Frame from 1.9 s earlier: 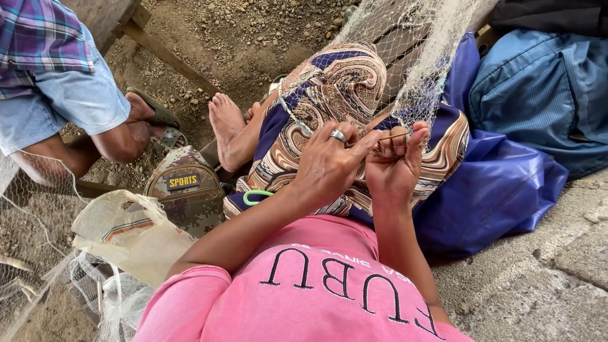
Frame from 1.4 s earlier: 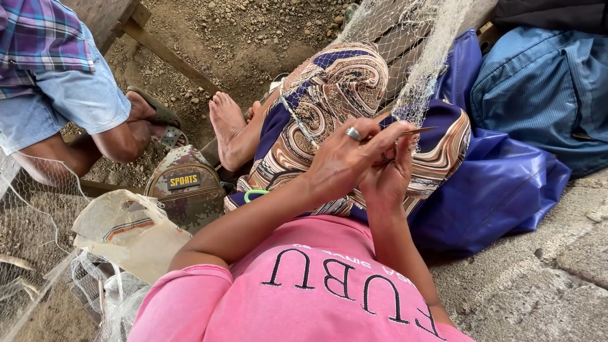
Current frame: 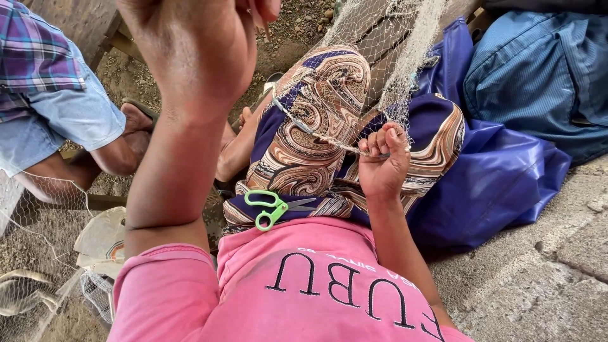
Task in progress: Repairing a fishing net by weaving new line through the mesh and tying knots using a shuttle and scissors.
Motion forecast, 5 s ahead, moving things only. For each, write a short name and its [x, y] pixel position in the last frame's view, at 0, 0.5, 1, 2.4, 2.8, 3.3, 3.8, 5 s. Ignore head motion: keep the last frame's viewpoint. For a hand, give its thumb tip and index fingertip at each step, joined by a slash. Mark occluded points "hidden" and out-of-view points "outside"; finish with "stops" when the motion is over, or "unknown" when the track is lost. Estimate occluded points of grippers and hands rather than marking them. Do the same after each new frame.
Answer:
thin wooden netting shuttle: hidden hidden [229, 42] [363, 243] [439, 262] [384, 126] [375, 109] hidden
white mesh fishing net: [385, 76] [379, 71] [385, 70] [391, 67] [388, 67] [399, 68] [397, 69] [398, 62]
right hand: [389, 131]/[388, 127] [373, 135]/[377, 129] [380, 134]/[385, 130] [413, 118]/[409, 118] [401, 124]/[404, 119] [423, 123]/[413, 121] [419, 124]/[412, 119] [413, 128]/[406, 124]

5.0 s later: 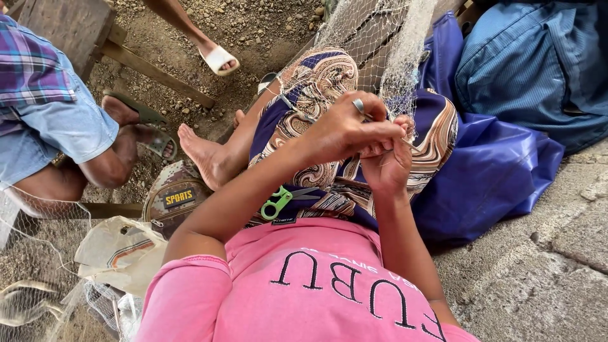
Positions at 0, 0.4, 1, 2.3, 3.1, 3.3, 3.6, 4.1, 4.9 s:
green-handled scissors: [285, 198] [285, 198] [285, 198] [285, 198] [274, 189] [280, 179] [302, 167] [333, 159] [349, 146]
thin wooden netting shuttle: hidden [422, 27] hidden [268, 195] [265, 188] [274, 191] [279, 179] [318, 163] [336, 134]
white mesh fishing net: [388, 62] [402, 101] [383, 72] [383, 70] [378, 71] [378, 69] [378, 69] [380, 68] [382, 64]
left hand: [381, 123]/[407, 127] [402, 62]/[421, 43] [274, 60]/[265, 43] [281, 214]/[275, 205] [266, 193]/[265, 185] [269, 185]/[267, 185] [290, 179]/[292, 168] [330, 170]/[343, 159] [362, 156]/[367, 142]
right hand: [406, 127]/[399, 123] [402, 128]/[403, 113] [393, 132]/[394, 122] [396, 118]/[397, 112] [380, 119]/[384, 115] [386, 119]/[387, 116] stops

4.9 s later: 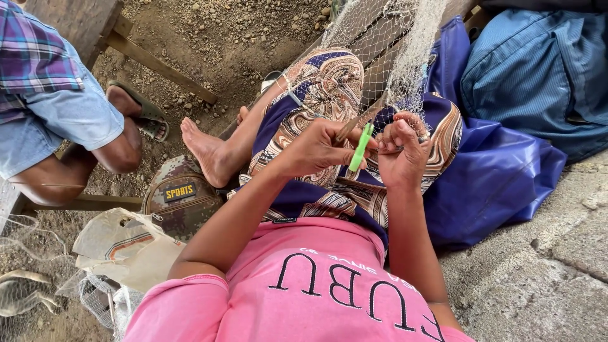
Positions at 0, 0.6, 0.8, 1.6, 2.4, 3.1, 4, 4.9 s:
green-handled scissors: [364, 142] [346, 125] [349, 126] [336, 114] [351, 118] [354, 116] [296, 81] [239, 56]
thin wooden netting shuttle: [344, 132] [318, 141] [321, 141] [320, 134] [315, 133] [320, 130] [279, 95] [220, 56]
white mesh fishing net: [391, 65] [390, 65] [389, 65] [391, 66] [390, 69] [389, 73] [385, 78] [370, 79]
left hand: [369, 156]/[375, 141] [335, 134]/[334, 120] [340, 132]/[337, 119] [326, 132]/[323, 121] [332, 130]/[330, 116] [333, 113]/[333, 114] [296, 104]/[295, 91] [245, 81]/[252, 71]
right hand: [397, 122]/[397, 116] [390, 124]/[392, 115] [389, 124]/[393, 116] [394, 120]/[401, 108] [392, 122]/[395, 114] [394, 124]/[394, 117] [424, 117]/[424, 112] [459, 117]/[433, 92]

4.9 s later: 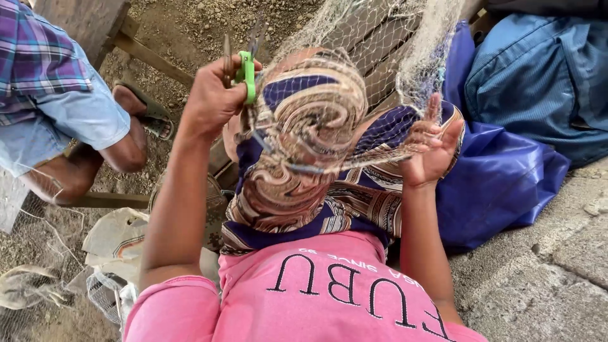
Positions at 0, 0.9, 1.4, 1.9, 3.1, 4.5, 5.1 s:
green-handled scissors: [249, 68] [114, 105] [169, 95] [198, 132] [229, 2] [383, 88] [307, 60]
thin wooden netting shuttle: [228, 62] [111, 129] [151, 105] [181, 135] [217, 13] [360, 90] [288, 63]
white mesh fishing net: [375, 85] [357, 111] [382, 112] [390, 100] outside [410, 23] [410, 39]
left hand: [252, 86]/[259, 77] [141, 108]/[124, 96] [179, 107]/[176, 98] [206, 145]/[206, 136] [246, 4]/[246, 0] [386, 112]/[391, 108] [316, 76]/[323, 79]
right hand: [462, 123]/[437, 98] [550, 212]/[551, 194] [508, 221]/[528, 201] [556, 218]/[567, 200] [453, 61]/[465, 57] [458, 99]/[469, 91] [360, 144]/[363, 137]

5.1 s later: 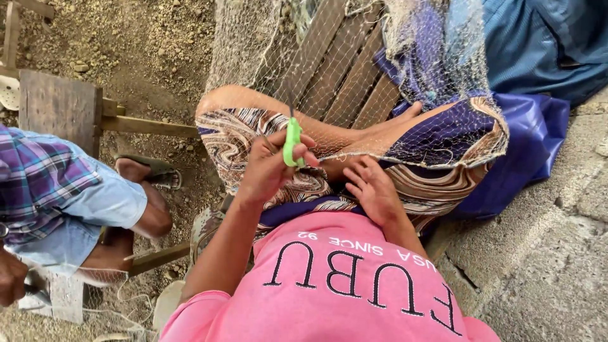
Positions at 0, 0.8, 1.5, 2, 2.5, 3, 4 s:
green-handled scissors: [293, 133] [251, 143] [258, 165] [286, 194] [334, 209] [343, 216] [346, 209]
thin wooden netting shuttle: [276, 143] [235, 162] [241, 179] [266, 201] [321, 219] [322, 215] [318, 219]
white mesh fishing net: [380, 85] [376, 122] [365, 119] [368, 120] [373, 129] [372, 135] [376, 135]
left hand: [305, 146]/[312, 143] [264, 157]/[274, 155] [271, 177]/[276, 173] [298, 208]/[300, 199] [340, 224]/[323, 233] [348, 230]/[339, 239] [343, 219]/[349, 228]
right hand: [363, 170]/[363, 156] [488, 168]/[494, 172] [486, 173]/[484, 180] [381, 166]/[373, 155] [379, 173]/[378, 171] [377, 179]/[375, 176] [371, 184]/[373, 178]

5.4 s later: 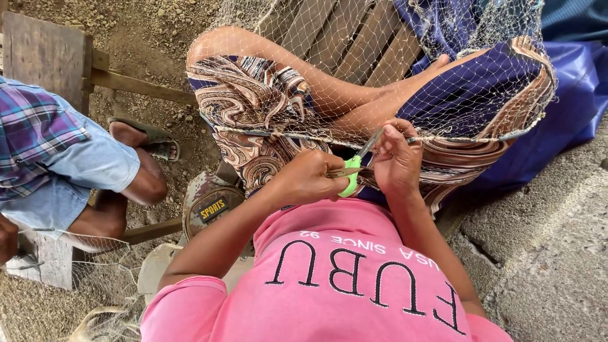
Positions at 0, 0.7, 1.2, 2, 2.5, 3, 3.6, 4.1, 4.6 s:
green-handled scissors: [356, 164] [361, 157] [358, 156] [348, 111] [355, 111] [338, 111] [356, 113] [334, 170] [290, 191]
thin wooden netting shuttle: [342, 172] [346, 164] [338, 160] [312, 128] [318, 124] [306, 131] [321, 125] [296, 183] [268, 204]
left hand: [354, 181]/[341, 190] [356, 172]/[351, 179] [358, 176]/[356, 184] [327, 110]/[330, 108] [334, 108]/[338, 108] [318, 112]/[321, 108] [335, 109]/[340, 110] [309, 167]/[310, 170] [269, 200]/[274, 206]
right hand: [386, 128]/[388, 123] [389, 128]/[393, 126] [398, 123]/[395, 116] [406, 123]/[399, 121] [406, 124]/[397, 121] [403, 124]/[394, 121] [404, 127]/[398, 122] [401, 114]/[395, 110] [397, 111]/[394, 111]

